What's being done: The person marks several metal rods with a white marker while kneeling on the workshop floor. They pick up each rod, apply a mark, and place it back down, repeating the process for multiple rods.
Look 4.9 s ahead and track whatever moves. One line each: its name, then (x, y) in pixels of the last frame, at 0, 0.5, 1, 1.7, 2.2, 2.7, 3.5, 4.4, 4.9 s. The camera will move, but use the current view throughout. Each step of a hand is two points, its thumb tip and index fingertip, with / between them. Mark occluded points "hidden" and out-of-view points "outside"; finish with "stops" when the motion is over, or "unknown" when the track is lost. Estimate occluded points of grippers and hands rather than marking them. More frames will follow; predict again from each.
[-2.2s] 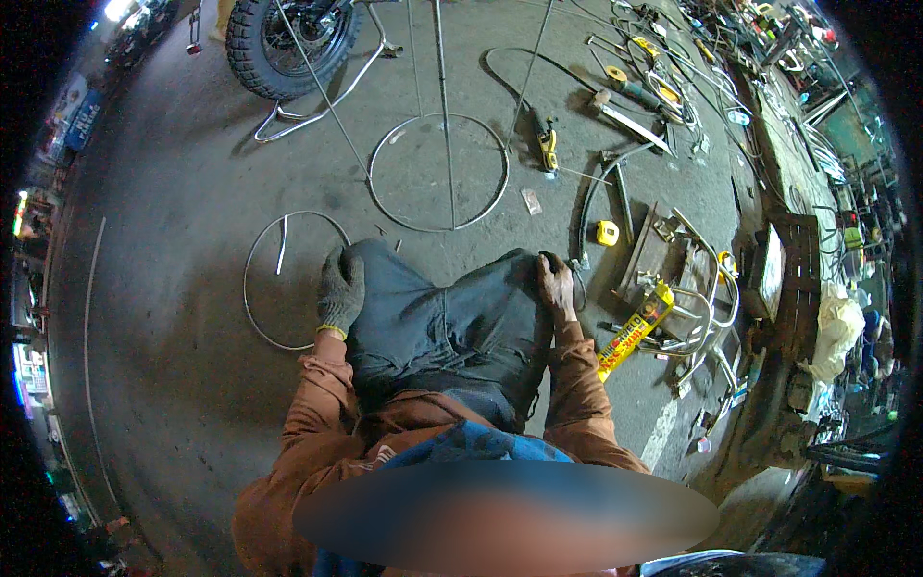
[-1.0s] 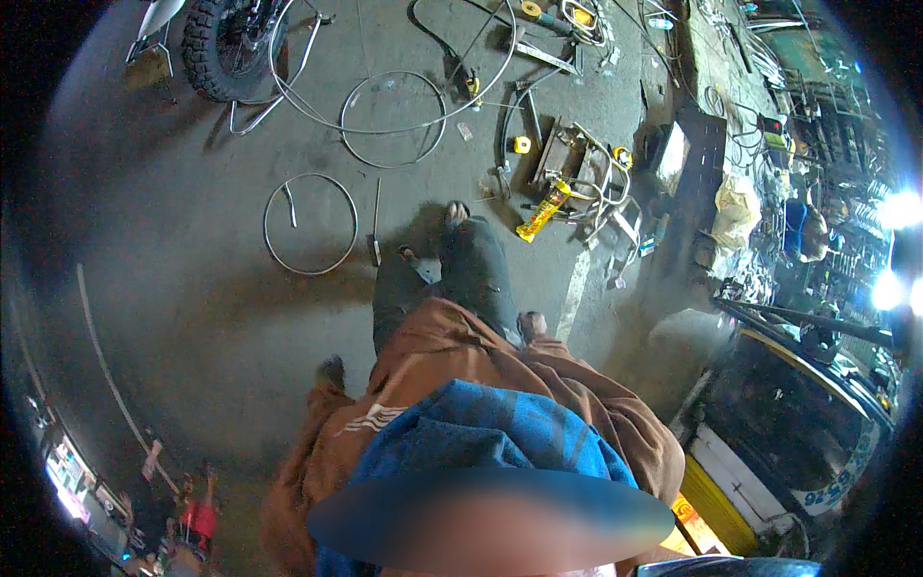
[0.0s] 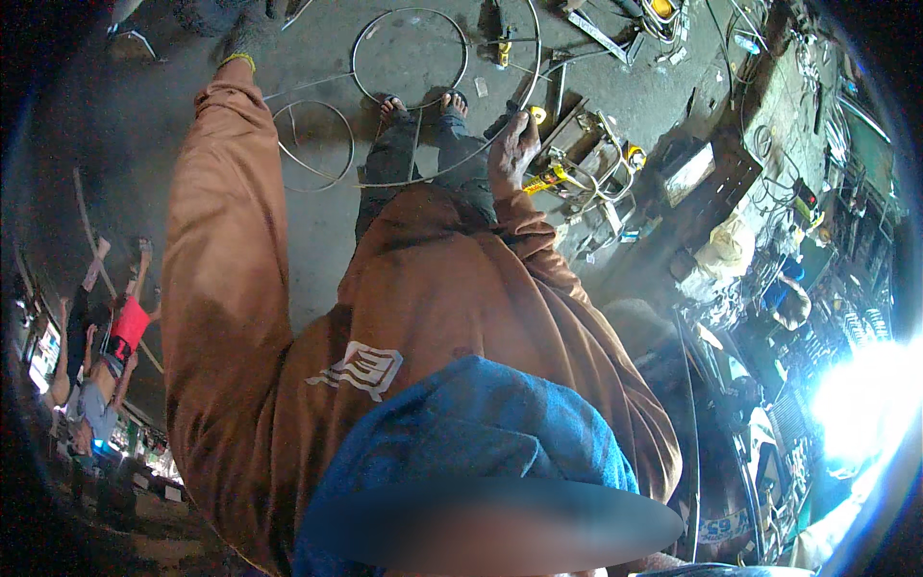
metal stand of two rings joined by rods: (405, 72) (410, 73) (416, 82) (420, 90) (404, 74) (396, 69) (405, 74) (404, 66) (406, 54)
left hand: (283, 0)/outside (284, 5)/(275, 2) (275, 24)/(272, 34) (269, 58)/(265, 53) (243, 78)/(250, 91) (245, 49)/(245, 63) outside outside (258, 107)/(236, 101)
right hand: (522, 112)/(504, 114) (532, 107)/(511, 107) (554, 106)/(533, 105) (559, 100)/(544, 101) (547, 76)/(529, 74) (525, 93)/(518, 89) (531, 108)/(538, 98) (522, 98)/(526, 85) (538, 84)/(535, 77)

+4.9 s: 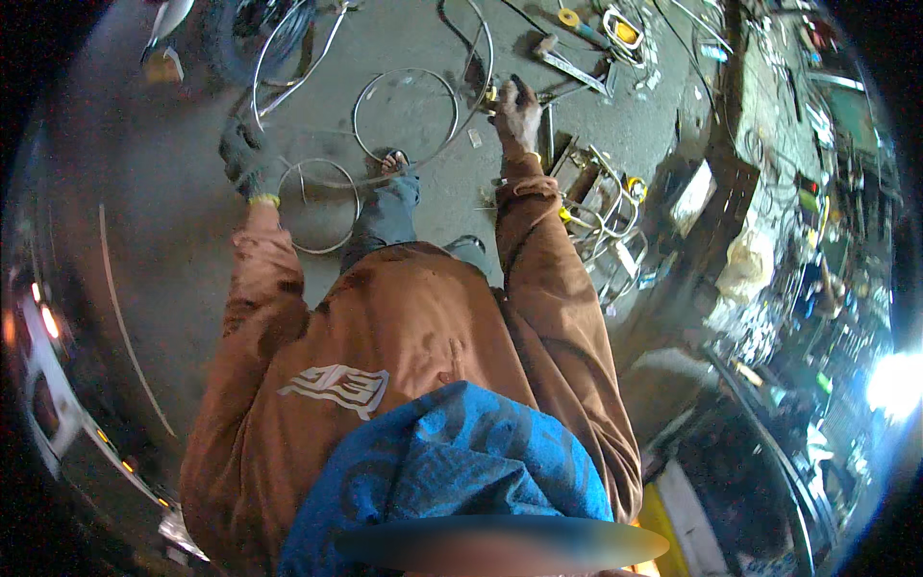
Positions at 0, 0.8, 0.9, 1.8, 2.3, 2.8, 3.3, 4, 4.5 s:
metal stand of two rings joined by rods: (389, 94) (389, 94) (389, 94) (405, 120) (406, 129) (408, 140) (405, 143) (393, 130) (400, 146)
white marker: (516, 87) hidden hidden (416, 146) (420, 146) (421, 150) hidden hidden hidden
left hand: (260, 117)/(244, 113) (417, 181)/(397, 171) (420, 172)/(401, 162) (416, 146)/(412, 139) (421, 148)/(414, 143) (423, 150)/(415, 146) (347, 128)/(335, 124) (325, 127)/(328, 120) (405, 142)/(405, 132)
right hand: (505, 82)/(504, 82) (452, 159)/(450, 148) (445, 156)/(442, 143) (406, 146)/(407, 141) (410, 149)/(415, 138) (410, 153)/(417, 140) (421, 153)/(433, 137) (450, 104)/(457, 96) (416, 130)/(410, 123)

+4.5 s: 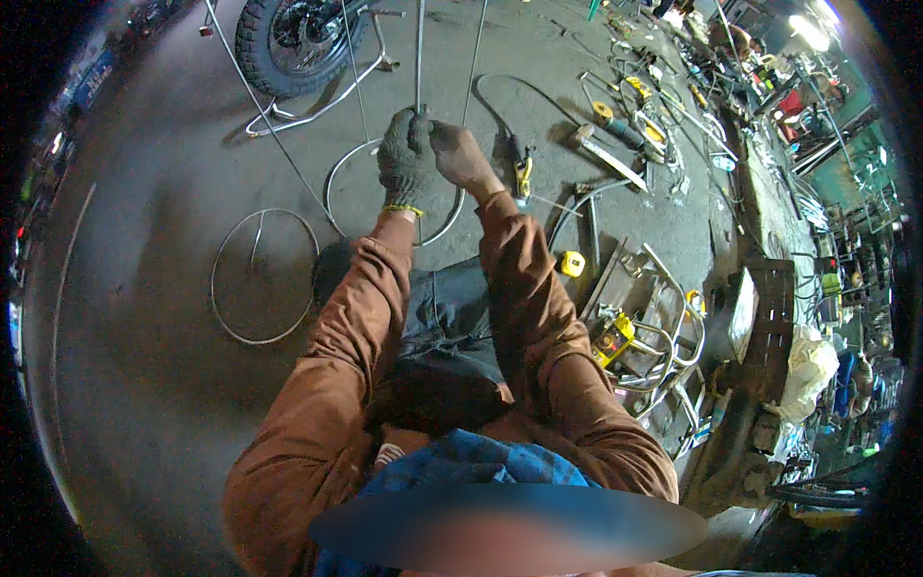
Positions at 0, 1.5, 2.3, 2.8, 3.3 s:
metal stand of two rings joined by rods: (408, 123) (410, 144) stops
white marker: hidden (413, 166) (464, 221) stops
left hand: (418, 116)/(421, 112) outside outside outside (236, 8)/outside
right hand: (432, 142)/(427, 132) (402, 168)/(404, 157) (452, 225)/(460, 213) stops

